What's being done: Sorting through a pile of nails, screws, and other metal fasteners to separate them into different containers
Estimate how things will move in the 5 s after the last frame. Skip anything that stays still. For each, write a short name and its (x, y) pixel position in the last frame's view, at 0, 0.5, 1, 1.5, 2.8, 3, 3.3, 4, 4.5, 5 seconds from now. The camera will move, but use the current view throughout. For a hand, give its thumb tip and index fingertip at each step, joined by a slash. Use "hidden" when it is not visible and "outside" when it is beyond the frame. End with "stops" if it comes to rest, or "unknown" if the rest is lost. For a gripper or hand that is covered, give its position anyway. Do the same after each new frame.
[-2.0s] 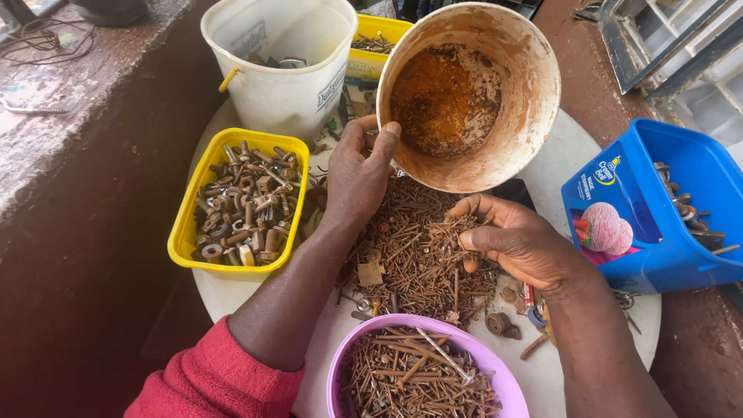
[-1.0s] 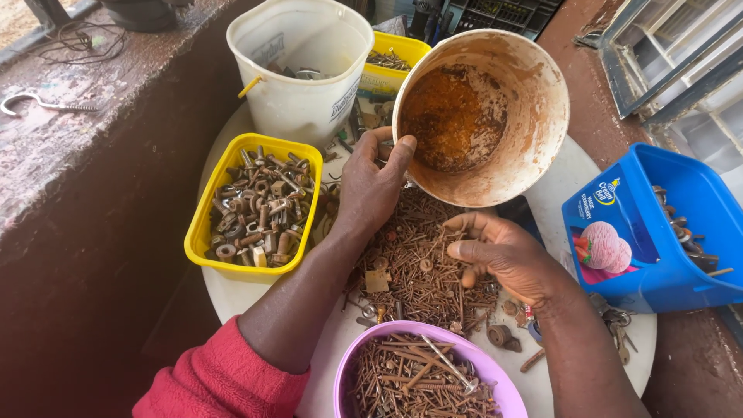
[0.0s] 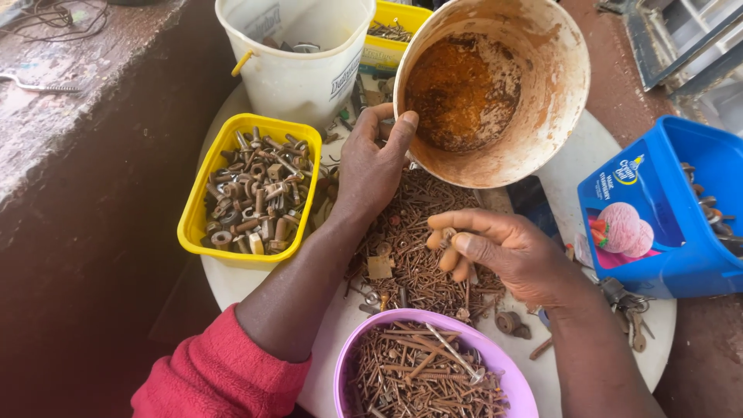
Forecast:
right hand: (456, 244)/(430, 224) (353, 211)/(330, 200) (447, 246)/(433, 237) (463, 239)/(444, 224) (443, 297)/(436, 215) (442, 275)/(435, 220) (454, 249)/(438, 219) (447, 242)/(435, 220) (440, 279)/(438, 225) (442, 264)/(436, 233)

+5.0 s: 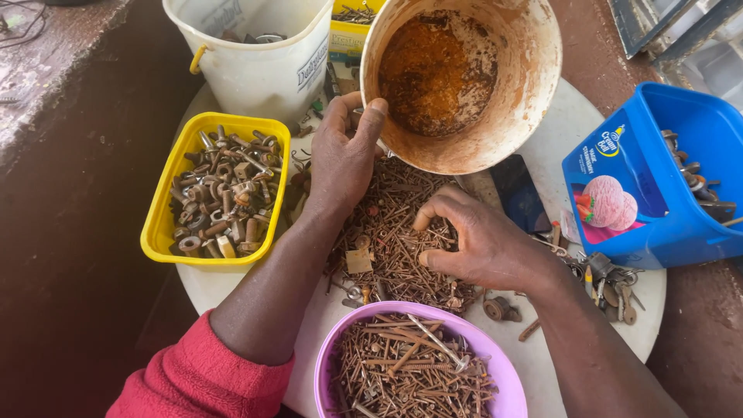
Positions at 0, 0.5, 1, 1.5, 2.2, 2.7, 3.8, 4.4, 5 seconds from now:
rust-stained white bucket: (461, 72) (459, 74) (457, 68) (458, 67) (454, 61) (473, 85) (478, 90) (476, 80) (471, 81)
handful of rusty nails: hidden (445, 227) (447, 214) (445, 215) (454, 201) (476, 122) hidden hidden hidden
small silver bolt: hidden hidden hidden hidden hidden hidden hidden (405, 268) (468, 221)
left hand: (376, 100)/(369, 94) (375, 100)/(370, 95) (375, 99)/(369, 94) (373, 99)/(367, 94) (373, 97)/(365, 94) (395, 111)/(386, 97) (393, 104)/(386, 94) (389, 102)/(384, 95) (384, 100)/(379, 97)
right hand: (422, 252)/(414, 221) (438, 241)/(432, 219) (460, 220)/(446, 189) (463, 226)/(450, 195) (472, 206)/(458, 173) (499, 119)/(486, 86) (452, 179)/(457, 181) (431, 271)/(416, 263) (475, 213)/(453, 217)

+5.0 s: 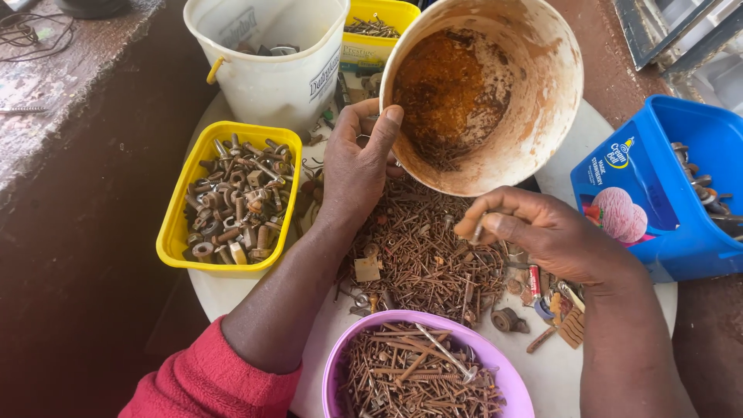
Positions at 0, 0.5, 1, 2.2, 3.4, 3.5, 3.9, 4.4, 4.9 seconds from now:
small silver bolt: (477, 231) (448, 228) (405, 227) hidden hidden hidden hidden hidden hidden
right hand: (484, 222)/(462, 226) (449, 235)/(449, 219) (402, 242)/(405, 221) (622, 158)/(605, 146) (428, 290)/(424, 220) (420, 280)/(423, 218) (455, 237)/(448, 223) (431, 290)/(430, 215) (447, 248)/(437, 224)

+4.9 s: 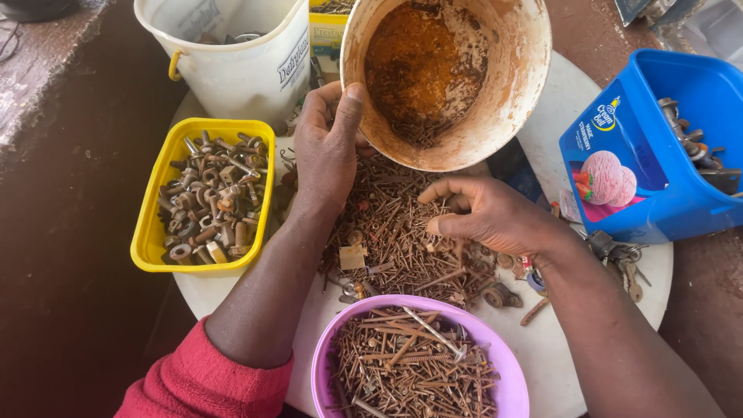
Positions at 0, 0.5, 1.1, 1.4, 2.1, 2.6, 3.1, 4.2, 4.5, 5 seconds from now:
rust-stained white bucket: (446, 67) (445, 61) (447, 58) (442, 58) (444, 55) (430, 42) stops
handful of rusty nails: hidden (438, 217) (434, 220) (446, 197) hidden hidden hidden hidden hidden hidden
small shiny metal plate: hidden hidden hidden hidden hidden hidden (451, 175) (452, 205) (467, 202) hidden
right hand: (433, 229)/(423, 205) (435, 224)/(419, 193) (436, 232)/(423, 201) (469, 199)/(447, 170) (459, 172)/(447, 174) (463, 180)/(452, 157) (462, 174)/(453, 158) (455, 211)/(459, 198) (477, 209)/(473, 199) (506, 206)/(491, 200)

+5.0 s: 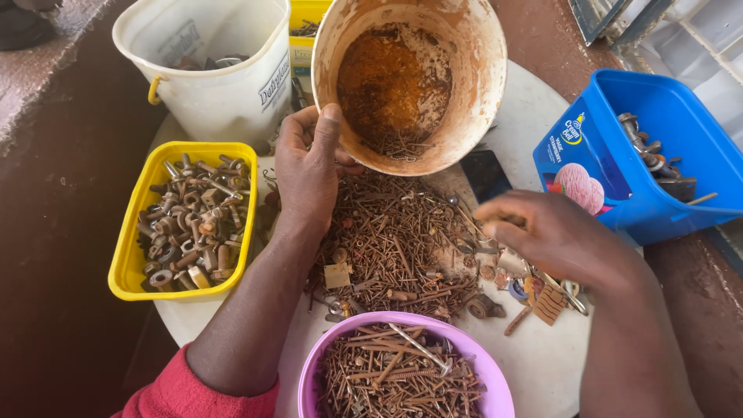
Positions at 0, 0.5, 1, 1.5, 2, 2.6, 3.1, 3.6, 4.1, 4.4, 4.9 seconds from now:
left hand: (331, 110)/(331, 114) (330, 109)/(327, 111) (328, 109)/(325, 112) (329, 113)/(328, 114) (307, 106)/(316, 104) (327, 112)/(326, 117) stops
right hand: (487, 224)/(472, 218) (441, 223)/(431, 214) (464, 209)/(450, 204) (417, 246)/(414, 241) (293, 212)/(286, 216) (417, 212)/(392, 174) (420, 195)/(408, 172) (415, 215)/(384, 167) (351, 277)/(371, 162) (363, 261)/(375, 157) (364, 269)/(396, 184)

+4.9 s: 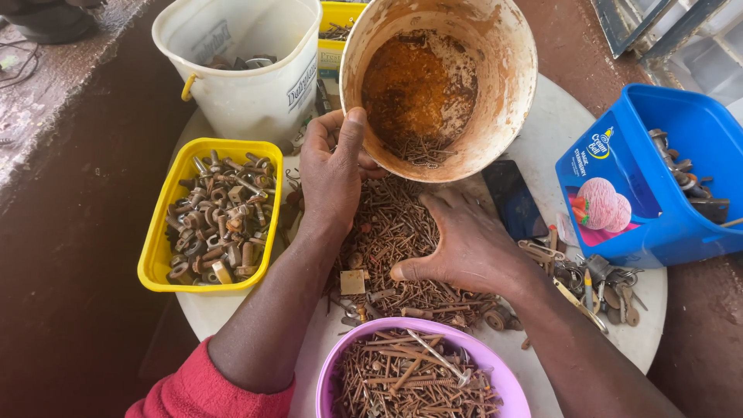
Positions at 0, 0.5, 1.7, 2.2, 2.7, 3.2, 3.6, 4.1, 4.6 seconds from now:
handful of rusty nails: hidden hidden (438, 224) (437, 223) (445, 206) (422, 114) hidden hidden hidden
right hand: (383, 272)/(417, 189) (405, 247)/(419, 199) (440, 223)/(419, 192) (444, 225)/(412, 186) (461, 210)/(422, 174) (441, 92)/(433, 80) (484, 101)/(459, 78) (464, 208)/(443, 202) (411, 227)/(393, 166)

